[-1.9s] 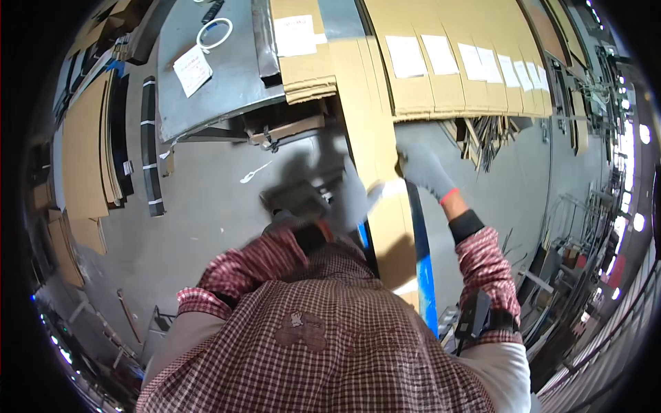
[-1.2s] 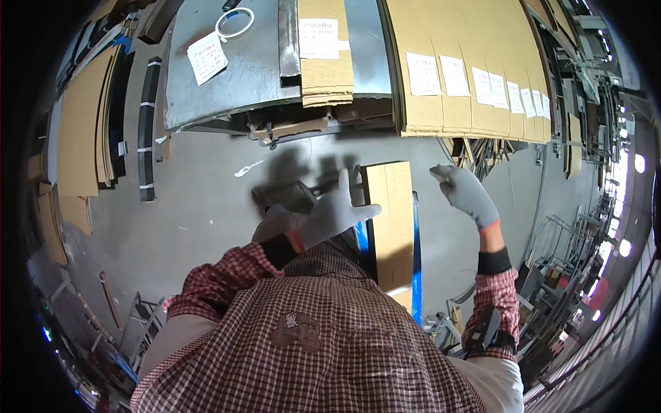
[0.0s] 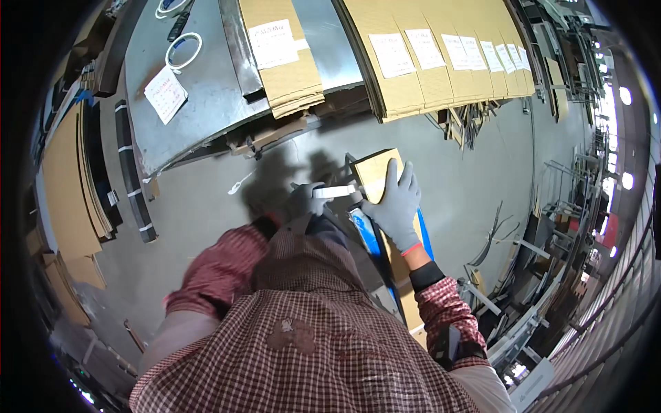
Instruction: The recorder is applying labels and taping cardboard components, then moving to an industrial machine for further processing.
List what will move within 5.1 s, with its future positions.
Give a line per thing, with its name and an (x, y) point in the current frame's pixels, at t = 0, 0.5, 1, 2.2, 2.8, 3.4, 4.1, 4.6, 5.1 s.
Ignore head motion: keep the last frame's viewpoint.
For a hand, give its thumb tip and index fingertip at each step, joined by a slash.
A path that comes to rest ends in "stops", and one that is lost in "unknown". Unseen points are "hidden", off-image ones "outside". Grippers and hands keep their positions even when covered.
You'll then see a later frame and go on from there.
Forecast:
long bundle of tan cardboard strips: (402, 258) (402, 258) (401, 237) outside (259, 12) stops
long bundle of tan cardboard strips: (387, 46) (387, 46) (387, 46) (387, 46) (387, 46) (388, 28) (398, 100) (432, 110) (432, 110)
thin roll of white tape: (333, 192) (404, 174) (404, 159) hidden (413, 197) (399, 130) (444, 218) (422, 204) (386, 198)
left hand: (348, 194)/(357, 188) (401, 188)/(396, 173) (367, 183)/(365, 171) (233, 204)/(238, 194) (377, 92)/(383, 97) (384, 81)/(384, 90) (416, 205)/(408, 200) (424, 223)/(418, 196) (367, 190)/(363, 187)
right hand: (364, 195)/(398, 161) (413, 178)/(407, 176) (403, 161)/(403, 158) outside (410, 193)/(412, 194) (406, 103)/(397, 110) (434, 208)/(428, 206) (437, 223)/(416, 215) (405, 164)/(397, 157)

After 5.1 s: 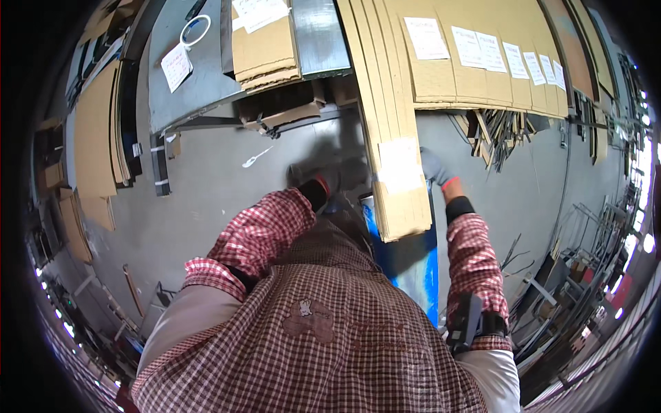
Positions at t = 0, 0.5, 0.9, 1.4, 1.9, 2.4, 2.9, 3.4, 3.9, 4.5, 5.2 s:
thin roll of white tape: (359, 192) (344, 185) (422, 176) (277, 189) hidden hidden hidden hidden hidden hidden hidden
roll of white tape: (195, 30) (195, 30) (195, 30) (195, 30) (195, 30) (172, 45) (341, 192) (354, 188) (362, 185) (434, 167) (504, 170)
left hand: (362, 185)/(359, 181) (343, 182)/(356, 180) (418, 178)/(428, 176) (302, 205)/(315, 201) (254, 134)/(253, 140) (166, 102)/(155, 81) (331, 195)/(360, 169) (385, 182)/(389, 184) (372, 192)/(384, 181) (423, 191)/(420, 156) (417, 205)/(418, 203)
right hand: (403, 164)/(397, 156) (382, 197)/(412, 162) (382, 198)/(405, 169) (380, 192)/(416, 161) (299, 127)/(308, 92) (178, 63)/(177, 60) (370, 209)/(366, 191) (402, 166)/(401, 162) (380, 189)/(416, 160) (437, 168)/(438, 164) (479, 163)/(478, 160)

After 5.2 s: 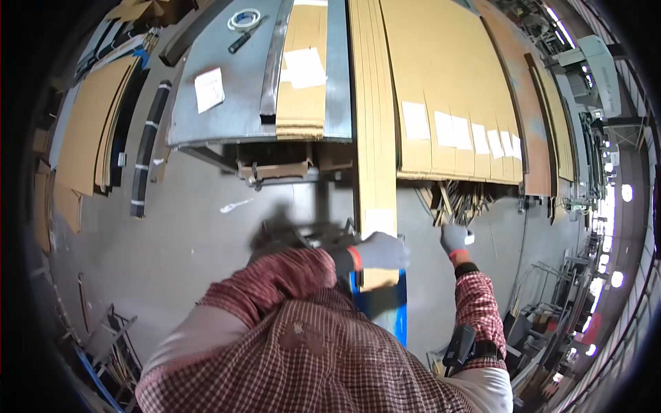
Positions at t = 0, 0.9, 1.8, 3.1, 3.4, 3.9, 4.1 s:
roll of white tape: (466, 237) (377, 264) (412, 237) (422, 221) (419, 234) (341, 229) (397, 259)
left hand: (395, 259)/(395, 258) (359, 266)/(360, 240) (400, 246)/(401, 239) (376, 238)/(367, 211) (354, 244)/(357, 220) (346, 237)/(351, 232) (384, 253)/(391, 242)
right hand: (445, 232)/(444, 230) (383, 274)/(368, 255) (380, 247)/(407, 227) (408, 239)/(399, 229) (414, 236)/(410, 233) (365, 249)/(401, 225) (369, 249)/(400, 227)

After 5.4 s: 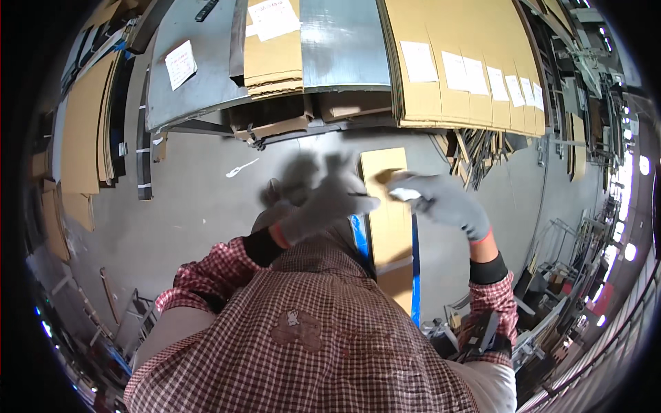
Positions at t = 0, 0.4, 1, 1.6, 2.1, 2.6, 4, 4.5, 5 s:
long bundle of tan cardboard strips: (393, 248) (393, 248) (393, 248) (393, 248) (407, 249) (345, 34) (327, 28) stops
long bundle of tan cardboard strips: (416, 52) (416, 52) (416, 52) (416, 52) (416, 52) (416, 52) (416, 52) (416, 52) (422, 36)
roll of white tape: (406, 193) (383, 202) (355, 212) (417, 186) (404, 176) (444, 188) (438, 216) (436, 166) (415, 139)
left hand: (374, 200)/(360, 162) (361, 187)/(363, 178) (351, 222)/(360, 214) (407, 204)/(413, 179) (373, 188)/(369, 168) (381, 22)/(382, 12) (326, 92)/(337, 81) (377, 103)/(365, 93) (403, 97)/(402, 101)
right hand: (404, 205)/(390, 187) (399, 172)/(395, 169) (366, 208)/(400, 181) (418, 188)/(416, 181) (407, 178)/(412, 171) (464, 193)/(465, 181) (425, 214)/(427, 216) (456, 137)/(444, 139) (434, 112)/(424, 118)

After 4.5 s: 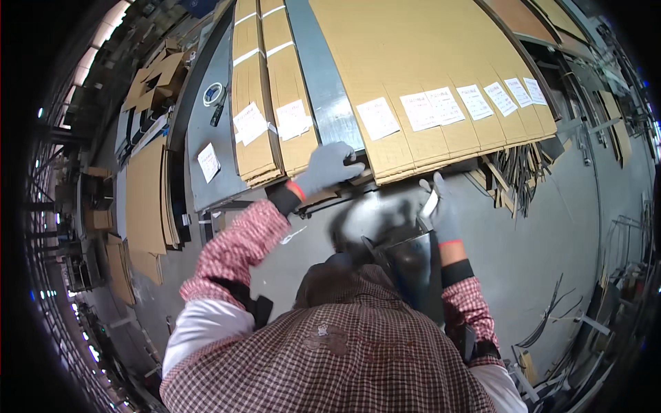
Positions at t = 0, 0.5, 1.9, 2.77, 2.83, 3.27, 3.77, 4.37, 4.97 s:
long bundle of tan cardboard strips: (362, 83) (362, 96) (351, 158) (351, 158) (351, 158) (351, 158) (366, 115) (382, 160) (382, 160)
roll of white tape: (428, 210) (405, 189) hidden (425, 219) (426, 217) (437, 207) (432, 214) (421, 227) hidden
left hand: (354, 169)/(345, 162) (380, 154)/(386, 155) (382, 219)/(386, 225) (429, 229)/(426, 216) (430, 230)/(427, 216) (432, 232)/(431, 225) (396, 194)/(385, 183) (388, 238)/(387, 221) (374, 265)/(380, 223)
right hand: (439, 175)/(432, 180) (415, 157)/(409, 165) (423, 220)/(420, 213) (423, 226)/(427, 219) (423, 224)/(428, 220) (439, 217)/(437, 214) (442, 203)/(442, 199) (427, 246)/(414, 237) (391, 274)/(384, 262)

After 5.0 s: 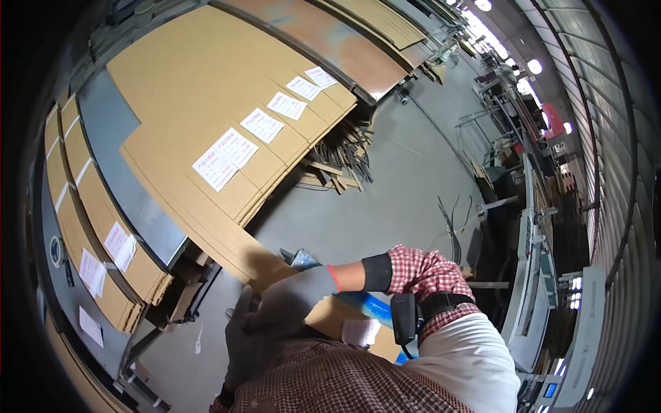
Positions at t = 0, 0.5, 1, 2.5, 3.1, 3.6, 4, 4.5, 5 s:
long bundle of tan cardboard strips: (215, 232) (215, 232) (215, 232) (275, 276) (236, 290) (236, 290) (236, 290) (272, 280) (316, 318)
roll of white tape: hidden hidden (293, 282) hidden (299, 242) (252, 306) (296, 264) (280, 237) (288, 280)
left hand: (267, 330)/(244, 293) (263, 301)/(255, 286) (277, 294)/(278, 287) (292, 286)/(255, 281) (266, 307)/(250, 290) (260, 305)/(259, 292) (296, 276)/(288, 265) (261, 273)/(248, 267) (275, 307)/(251, 287)
right hand: (284, 328)/(273, 321) (275, 259)/(272, 252) (280, 291)/(282, 265) (315, 260)/(318, 256) (296, 255)/(285, 254) (279, 297)/(277, 256) (298, 279)/(292, 270) (285, 237)/(280, 236) (296, 285)/(288, 286)

